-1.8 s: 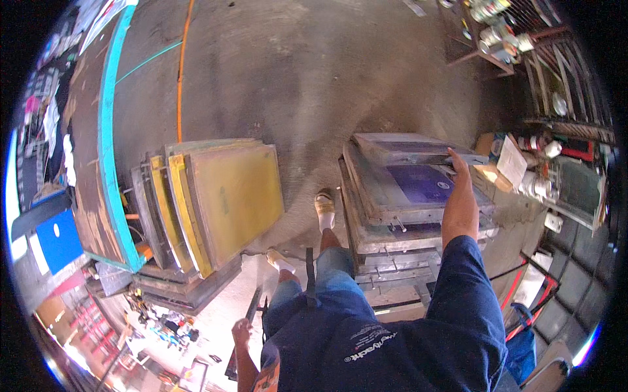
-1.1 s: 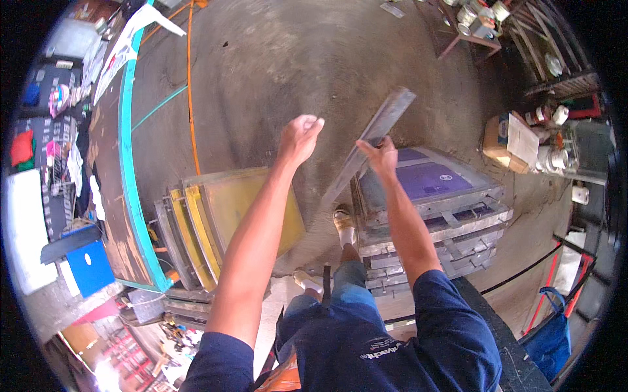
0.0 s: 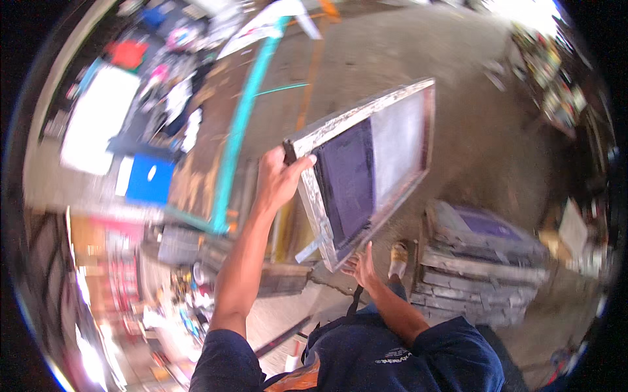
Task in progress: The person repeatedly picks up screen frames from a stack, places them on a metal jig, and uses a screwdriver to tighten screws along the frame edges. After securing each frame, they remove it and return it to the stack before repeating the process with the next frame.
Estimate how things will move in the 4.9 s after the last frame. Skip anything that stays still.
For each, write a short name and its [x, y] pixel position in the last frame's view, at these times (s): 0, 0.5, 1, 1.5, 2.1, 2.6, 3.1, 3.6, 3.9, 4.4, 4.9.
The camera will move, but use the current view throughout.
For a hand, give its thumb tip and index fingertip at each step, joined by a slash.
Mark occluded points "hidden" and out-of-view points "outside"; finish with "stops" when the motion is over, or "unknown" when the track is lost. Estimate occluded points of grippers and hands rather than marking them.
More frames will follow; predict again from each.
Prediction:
screen frame with purple stencil: [371, 169] [189, 336] outside outside outside outside stops
left hand: [312, 158]/[307, 155] outside outside outside outside outside outside outside outside outside outside
right hand: [370, 242]/[352, 251] [260, 309]/[262, 295] outside outside outside [302, 391]/outside outside outside outside outside outside

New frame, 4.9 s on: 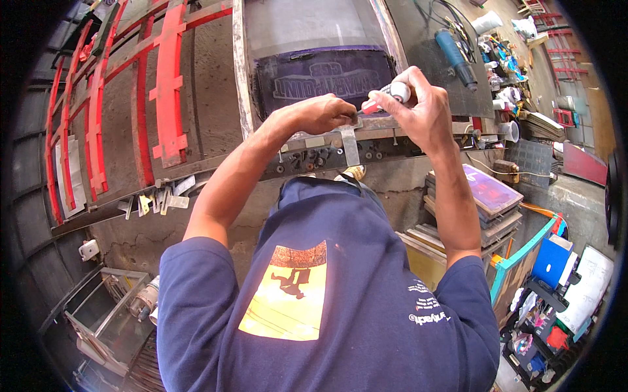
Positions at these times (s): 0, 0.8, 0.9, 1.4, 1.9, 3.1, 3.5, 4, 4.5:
red and white screwdriver: [383, 100] [358, 116] [361, 102] [377, 100] [380, 110] [394, 108] [389, 109] [383, 110] [388, 114]
left hand: [349, 123]/[351, 122] [364, 131]/[358, 120] [367, 119]/[357, 110] [376, 116]/[372, 103] [373, 118]/[364, 108] [384, 124]/[384, 104] [381, 122]/[381, 93] [382, 129]/[387, 108] [379, 129]/[381, 107]
right hand: [372, 95]/[398, 92] [360, 131]/[363, 104] [358, 120]/[367, 90] [379, 98]/[389, 83] [378, 117]/[389, 103] [385, 112]/[398, 98] [385, 113]/[395, 100] [386, 113]/[394, 95] [388, 114]/[396, 102]

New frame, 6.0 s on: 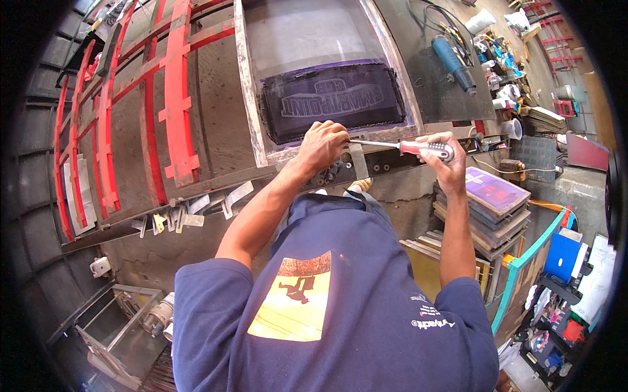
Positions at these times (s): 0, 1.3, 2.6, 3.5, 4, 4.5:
red and white screwdriver: [410, 147] [428, 147] [377, 116] [374, 112] [366, 120] [421, 142]
left hand: [344, 145]/[346, 140] [326, 179]/[324, 179] [365, 138]/[373, 125] [384, 130]/[382, 121] [377, 132]/[384, 119] [414, 163]/[426, 148]
right hand: [424, 150]/[429, 142] [448, 148]/[450, 142] [369, 109]/[385, 99] [373, 117]/[379, 96] [376, 131]/[373, 114] [416, 142]/[428, 135]

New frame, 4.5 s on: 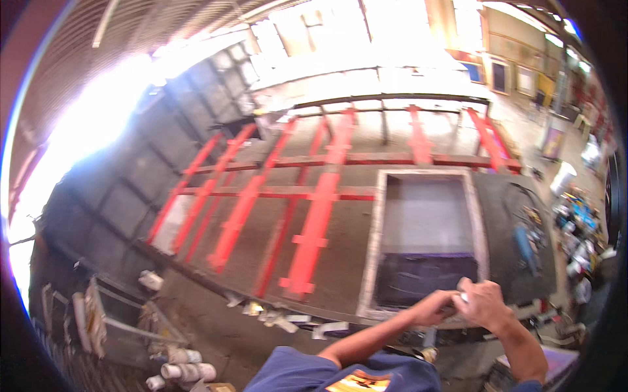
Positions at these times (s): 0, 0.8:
red and white screwdriver: [461, 298] [428, 274]
left hand: [454, 314]/[465, 303] [421, 286]/[428, 278]
right hand: [456, 298]/[466, 292] [428, 281]/[432, 264]

